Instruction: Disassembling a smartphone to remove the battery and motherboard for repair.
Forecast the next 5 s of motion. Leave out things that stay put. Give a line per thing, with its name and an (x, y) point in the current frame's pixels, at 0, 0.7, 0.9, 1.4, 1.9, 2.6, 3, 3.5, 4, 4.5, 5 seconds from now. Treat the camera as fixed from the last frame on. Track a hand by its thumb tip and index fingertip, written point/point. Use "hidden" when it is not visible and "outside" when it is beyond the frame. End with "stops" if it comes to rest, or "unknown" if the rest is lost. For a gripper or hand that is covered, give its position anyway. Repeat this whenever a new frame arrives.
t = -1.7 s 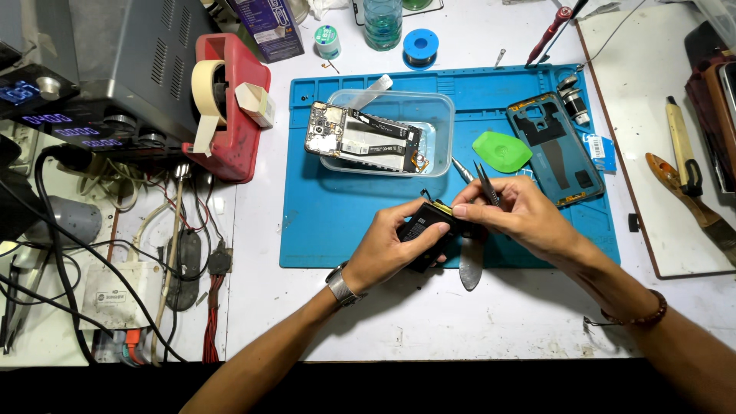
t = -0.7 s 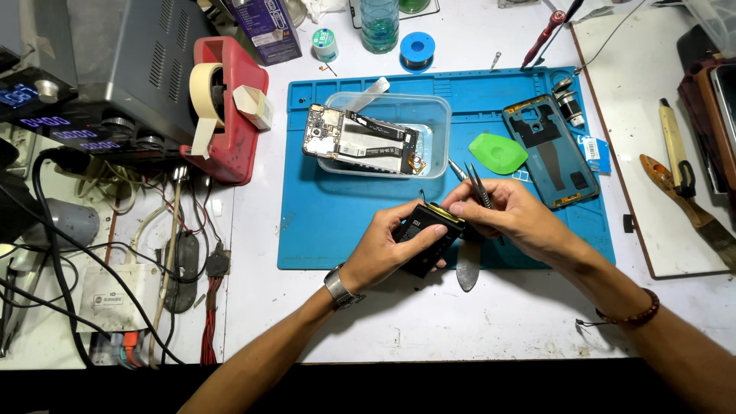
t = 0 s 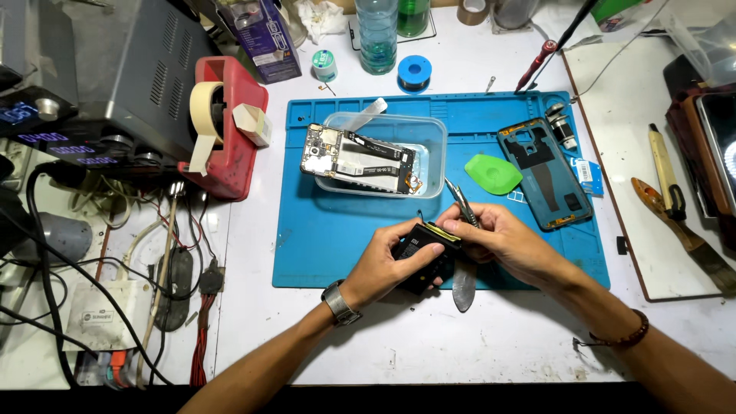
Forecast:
black metal tweezers: (467, 212) (466, 216) (464, 224) (461, 224) (460, 224) (467, 223) (465, 217) (465, 227) (474, 212) (484, 219) (519, 203)
left hand: (440, 246)/(436, 251) (438, 251)/(434, 256) (436, 250)/(432, 253) (436, 253)/(434, 254) (430, 240)/(434, 256) (425, 230)/(425, 250) (422, 230)/(420, 247) stops
right hand: (443, 223)/(437, 229) (436, 231)/(433, 233) (436, 237)/(432, 235) (427, 232)/(428, 235) (430, 234)/(433, 239) (436, 239)/(445, 242) (443, 220)/(444, 241) (432, 239)/(435, 241) (454, 214)/(450, 200) (475, 211)/(473, 219) (496, 192)/(491, 188)

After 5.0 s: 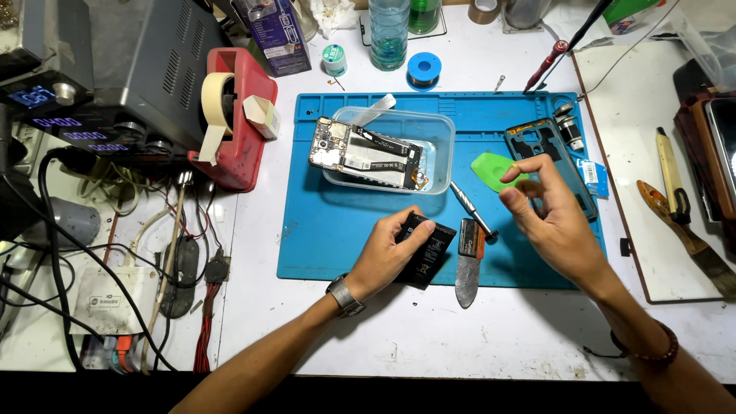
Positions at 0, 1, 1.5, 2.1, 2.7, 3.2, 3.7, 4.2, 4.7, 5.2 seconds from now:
black phone battery: (423, 248) (419, 246) (428, 254) (424, 242) (340, 149) (299, 136) (304, 136) (328, 143) (381, 161) (381, 163)
black metal tweezers: (529, 200) (528, 197) hidden hidden hidden (443, 183) (380, 157) (385, 146) (439, 123) (506, 93)
left hand: (432, 224)/(427, 241) (425, 216)/(414, 235) (435, 227)/(436, 243) (435, 222)/(435, 235) (329, 156)/(321, 139) (291, 144)/(275, 135) (294, 142)/(277, 130) (321, 152)/(303, 130) (358, 159)/(331, 115) (314, 153)/(303, 123)
right hand: (507, 189)/(501, 185) (499, 207)/(505, 153) (451, 238)/(449, 232) (466, 229)/(468, 209) (520, 190)/(491, 162) (416, 205)/(411, 187) (389, 174)/(382, 154) (388, 160)/(389, 141) (388, 165)/(397, 132) (507, 94)/(492, 67)

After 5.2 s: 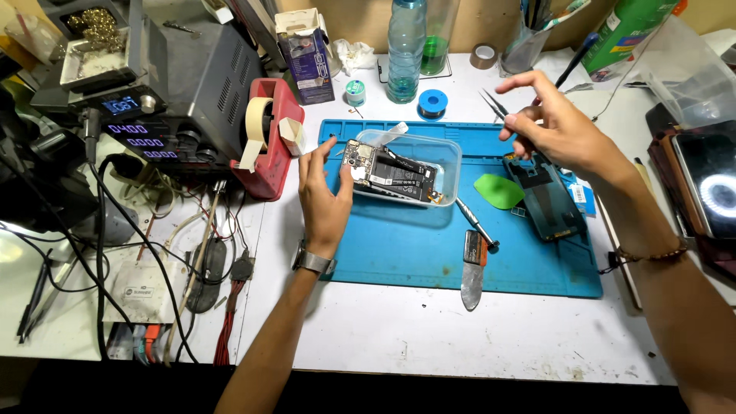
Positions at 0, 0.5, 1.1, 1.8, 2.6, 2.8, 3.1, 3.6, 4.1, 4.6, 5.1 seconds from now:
black phone battery: (398, 179) (398, 179) (398, 179) (397, 179) (406, 150) (404, 175) (407, 229) (419, 259) stops
opened smartphone body: (388, 174) (388, 173) (384, 172) (381, 174) (380, 137) (379, 165) (390, 206) (413, 232) (414, 235) stops
black metal tweezers: (506, 117) (530, 84) (519, 83) (510, 91) stops
left hand: (343, 166)/(335, 139) (349, 167)/(343, 169) (348, 168)/(346, 175) (348, 169)/(343, 173) (365, 173)/(361, 136) (377, 186)/(370, 146) (414, 200)/(420, 186) (435, 232)/(435, 227) (419, 228)/(438, 211) (406, 229)/(434, 219) (396, 223)/(447, 245)
right hand: (506, 121)/(493, 101) (523, 80)/(515, 81) (511, 79)/(519, 80) (433, 124)/(446, 90) (386, 168)/(396, 113) (377, 189)/(402, 143) (431, 194)/(432, 186) (452, 205)/(447, 198) (442, 213)/(440, 203) (433, 217)/(427, 215) (437, 216)/(435, 215)

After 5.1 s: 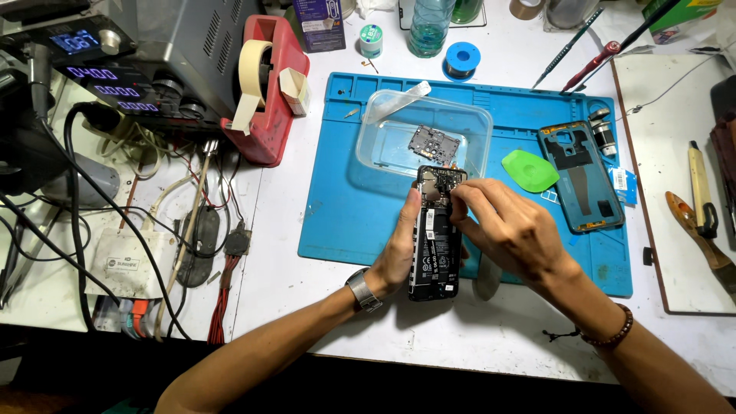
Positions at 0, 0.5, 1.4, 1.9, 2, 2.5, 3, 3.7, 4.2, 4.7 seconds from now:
black phone battery: (435, 247) (434, 247) (433, 249) (430, 246) (430, 244) (428, 243) (432, 244) (431, 240) (426, 236) (426, 233)
opened smartphone body: (437, 232) (435, 234) (431, 236) (430, 233) (431, 232) (427, 231) (430, 233) (428, 230) (426, 224) (425, 223)
small camera module: (452, 185) (472, 152) (400, 133) stops
left hand: (413, 201)/(468, 229) (409, 192)/(471, 234) (409, 194)/(467, 232) (398, 189)/(465, 228) (398, 190)/(463, 228) (397, 188)/(452, 224) (397, 186)/(464, 227) (399, 188)/(465, 226) (397, 182)/(464, 221) (394, 173)/(463, 212)
right hand: (461, 197)/(459, 197) (474, 151)/(479, 151) (439, 126)/(436, 121) (445, 195)/(443, 194) (445, 193)/(443, 192) (441, 198)/(440, 199) (457, 176)/(462, 172) (451, 141)/(447, 142) (473, 159)/(463, 155) (465, 183)/(456, 178)

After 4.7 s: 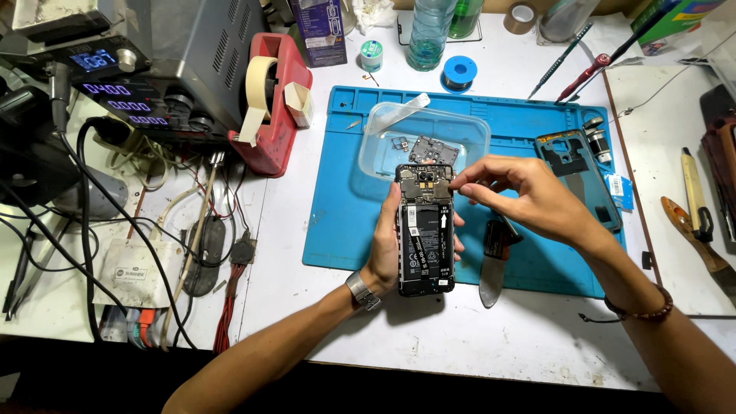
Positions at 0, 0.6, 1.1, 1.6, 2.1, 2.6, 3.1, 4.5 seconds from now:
black phone battery: (427, 240) (433, 256) (434, 255) (433, 255) (434, 252) (432, 250) (434, 251) (435, 256)
opened smartphone body: (425, 230) (431, 245) stops
black metal tweezers: (561, 60) (561, 60) (562, 57) (584, 122) (530, 186) (491, 204) (495, 207) (503, 204)
left hand: (395, 182)/(463, 218) (419, 200)/(459, 218) (416, 198)/(449, 181) (417, 190)/(471, 229) (414, 185)/(468, 209) (450, 210)/(456, 211) (453, 212)/(460, 213) (451, 209)/(444, 209)
right hand: (464, 191)/(455, 186) (623, 140)/(627, 138) (533, 74)/(544, 70) (552, 111)/(552, 107) (524, 191)/(524, 159) (491, 214)/(483, 199) (488, 215)/(479, 205) (491, 205)/(490, 194)

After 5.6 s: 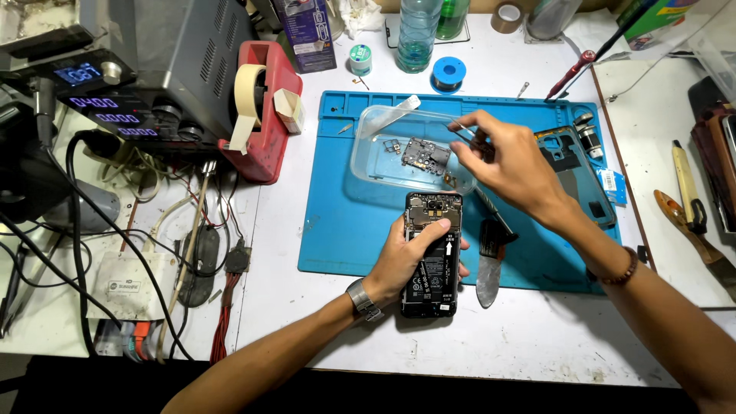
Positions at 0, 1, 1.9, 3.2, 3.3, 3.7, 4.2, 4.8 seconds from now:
black phone battery: (431, 268) (431, 268) (434, 262) (446, 275) (444, 274) (430, 258) stops
black metal tweezers: (474, 139) (491, 218) (497, 254) (473, 237) (471, 225) (488, 204) stops
left hand: (450, 224)/(453, 224) (422, 204)/(465, 236) (454, 221)/(458, 213) (450, 232)/(447, 187) (444, 227)/(442, 185) (432, 213)/(437, 177) (439, 212)/(450, 203) (439, 217)/(447, 179)
right hand: (461, 151)/(453, 135) (480, 224)/(473, 208) (474, 233)/(474, 227) (461, 233)/(469, 231) (466, 230)/(474, 226) (491, 205)/(480, 196) (486, 209)/(480, 195) (486, 212)/(478, 198)

